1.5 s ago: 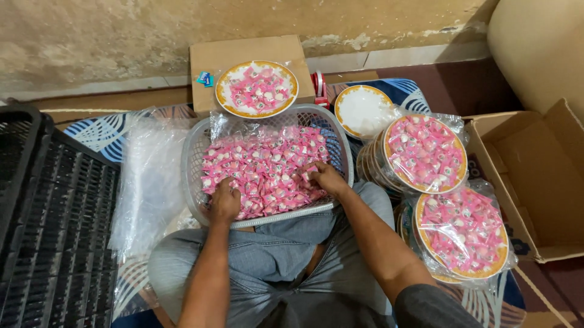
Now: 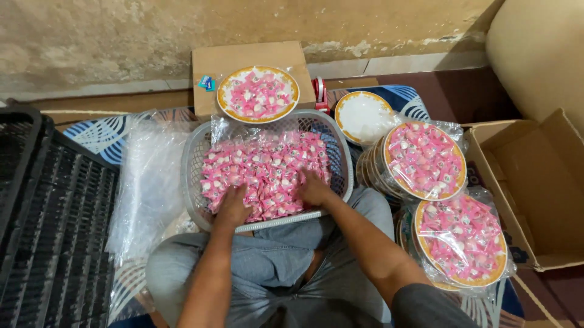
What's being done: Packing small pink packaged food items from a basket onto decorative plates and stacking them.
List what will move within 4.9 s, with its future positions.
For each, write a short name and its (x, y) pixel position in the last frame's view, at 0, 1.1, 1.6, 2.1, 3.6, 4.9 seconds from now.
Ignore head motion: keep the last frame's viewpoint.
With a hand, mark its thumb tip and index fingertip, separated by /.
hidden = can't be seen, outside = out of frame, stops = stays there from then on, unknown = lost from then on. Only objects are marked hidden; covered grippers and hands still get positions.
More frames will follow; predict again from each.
handful of pink wrapped candies: hidden (241, 195) (227, 189) (233, 188) hidden hidden
left hand: (252, 209)/(245, 184) (244, 205)/(247, 194) (220, 176)/(228, 179) (239, 192)/(240, 183) (229, 120)/(239, 123) (245, 191)/(254, 183)
right hand: (290, 193)/(294, 174) (297, 182)/(289, 176) (308, 171)/(300, 165) (307, 173)/(304, 160) (291, 111)/(290, 113) (310, 177)/(303, 170)

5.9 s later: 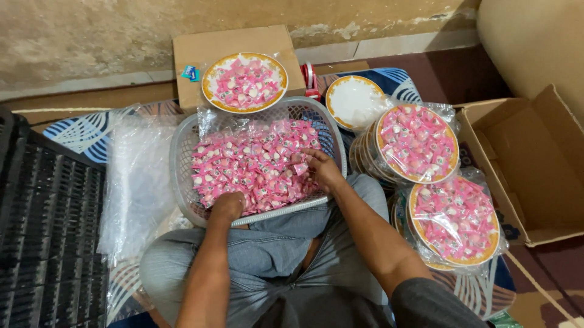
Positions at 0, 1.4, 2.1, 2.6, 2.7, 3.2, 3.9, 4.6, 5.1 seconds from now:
handful of pink wrapped candies: (235, 198) (233, 100) hidden hidden hidden hidden hidden hidden hidden
handful of pink wrapped candies: (302, 167) (276, 94) hidden hidden hidden hidden hidden hidden hidden
handful of pink wrapped candies: hidden hidden hidden hidden hidden (233, 186) (231, 185) (218, 177) (224, 96)
handful of pink wrapped candies: hidden hidden hidden hidden hidden (307, 169) (296, 183) (308, 172) (266, 88)
left hand: (241, 205)/(244, 206) (211, 79)/(222, 87) (242, 196)/(230, 181) (246, 207)/(247, 201) (244, 204)/(247, 201) (233, 188)/(232, 180) (230, 187)/(232, 179) (221, 178)/(216, 169) (226, 102)/(219, 87)
right hand: (307, 158)/(302, 149) (298, 70)/(279, 80) (292, 178)/(298, 162) (291, 193)/(286, 189) (293, 185)/(288, 183) (305, 164)/(304, 163) (298, 186)/(299, 184) (311, 162)/(303, 156) (265, 93)/(259, 79)

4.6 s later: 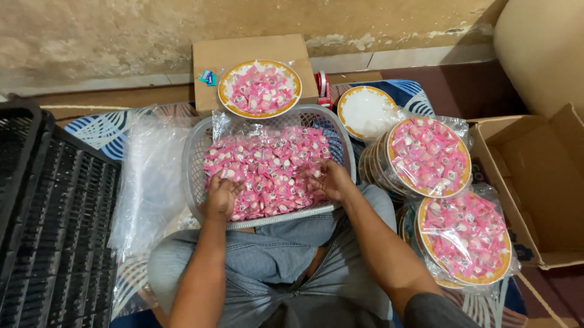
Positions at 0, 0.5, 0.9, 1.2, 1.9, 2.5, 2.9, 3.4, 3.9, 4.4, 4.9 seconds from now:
handful of pink wrapped candies: (227, 177) (237, 98) hidden hidden hidden hidden hidden hidden hidden hidden hidden
handful of pink wrapped candies: (316, 175) (278, 91) hidden hidden hidden hidden hidden hidden hidden hidden hidden
handful of pink wrapped candies: hidden hidden hidden hidden hidden hidden hidden (245, 183) (236, 163) hidden hidden
handful of pink wrapped candies: hidden hidden hidden hidden hidden hidden (304, 185) (317, 168) (303, 157) hidden hidden
left hand: (229, 178)/(225, 168) (238, 103)/(232, 88) (232, 113)/(234, 103) (231, 112)/(231, 98) (224, 122)/(219, 106) (256, 206)/(254, 197) (253, 198)/(256, 192) (247, 185)/(246, 181) (228, 158)/(230, 157) (236, 117)/(242, 126) (252, 207)/(254, 194)
right hand: (320, 165)/(311, 159) (277, 96)/(272, 82) (264, 110)/(258, 99) (250, 108)/(245, 103) (252, 107)/(258, 104) (304, 200)/(306, 195) (306, 190)/(301, 186) (318, 167)/(313, 170) (303, 147)/(304, 149) (292, 112)/(293, 116) (300, 195)/(297, 184)

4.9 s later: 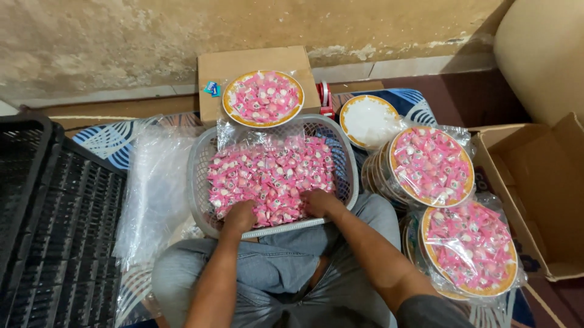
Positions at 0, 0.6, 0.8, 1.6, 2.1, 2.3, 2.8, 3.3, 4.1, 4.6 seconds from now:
handful of pink wrapped candies: hidden (249, 203) (249, 205) (238, 187) (239, 105) hidden hidden hidden hidden hidden
handful of pink wrapped candies: hidden (316, 184) (318, 180) (313, 181) (292, 108) hidden hidden hidden hidden hidden
handful of pink wrapped candies: hidden hidden hidden hidden hidden hidden hidden hidden (240, 197) (252, 206)
handful of pink wrapped candies: hidden hidden hidden hidden hidden hidden hidden hidden (308, 194) (320, 175)
left hand: (255, 218)/(256, 205) (254, 206)/(251, 196) (246, 201)/(249, 197) (241, 180)/(233, 177) (238, 99)/(232, 101) (237, 148)/(235, 155) (260, 219)/(261, 204) (255, 206)/(259, 200) (247, 199)/(239, 188) (261, 219)/(257, 201)
right hand: (302, 207)/(299, 196) (311, 191)/(312, 180) (315, 182)/(313, 179) (313, 176)/(311, 172) (305, 87)/(299, 99) (312, 142)/(309, 146) (307, 205)/(303, 198) (312, 201)/(304, 191) (306, 202)/(302, 198) (318, 169)/(315, 163)

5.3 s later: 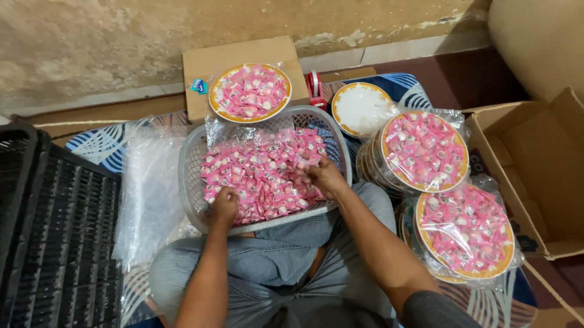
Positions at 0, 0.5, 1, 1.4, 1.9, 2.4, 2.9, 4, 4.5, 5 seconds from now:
handful of pink wrapped candies: (231, 194) (225, 133) hidden hidden hidden hidden hidden hidden hidden hidden
handful of pink wrapped candies: (307, 166) (283, 118) hidden hidden hidden hidden hidden hidden hidden hidden
handful of pink wrapped candies: hidden hidden hidden hidden hidden hidden (239, 192) (225, 120) hidden hidden
handful of pink wrapped candies: hidden hidden hidden hidden hidden hidden (309, 173) (283, 103) hidden hidden
left hand: (235, 194)/(237, 194) (222, 138)/(220, 133) (231, 114)/(232, 106) (227, 110)/(225, 96) (227, 156)/(223, 141) (253, 214)/(256, 207) (246, 195)/(242, 188) (226, 115)/(223, 114) (225, 146)/(222, 146) (253, 216)/(255, 209)
right hand: (303, 167)/(302, 154) (279, 122)/(281, 112) (249, 116)/(248, 106) (233, 117)/(239, 111) (271, 143)/(274, 142) (305, 200)/(300, 196) (307, 174)/(305, 175) (278, 105)/(276, 89) (295, 135)/(297, 136) (294, 203)/(289, 192)

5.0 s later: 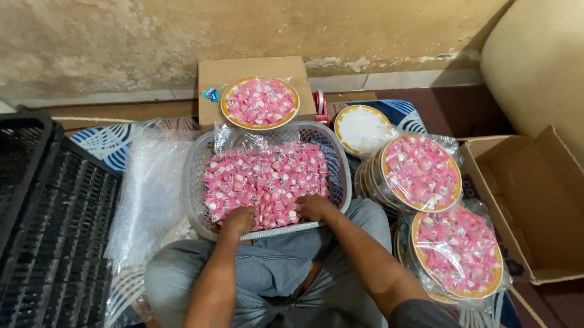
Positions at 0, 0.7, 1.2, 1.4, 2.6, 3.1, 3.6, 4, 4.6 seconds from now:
handful of pink wrapped candies: hidden (242, 201) (228, 202) (234, 197) hidden hidden hidden hidden hidden
handful of pink wrapped candies: hidden (303, 201) (308, 182) (311, 180) hidden hidden hidden hidden hidden
left hand: (255, 223)/(257, 217) (245, 203)/(245, 203) (228, 195)/(229, 187) (232, 188)/(230, 178) (248, 205)/(241, 190) (249, 218)/(254, 213) (252, 212)/(251, 208) (248, 207)/(243, 200) (244, 198)/(240, 193)
right hand: (297, 213)/(292, 203) (299, 205)/(299, 202) (302, 185)/(301, 182) (309, 179)/(308, 182) (300, 201)/(300, 185) (302, 213)/(298, 208) (298, 218)/(298, 211) (301, 210)/(295, 204) (302, 210)/(295, 207)

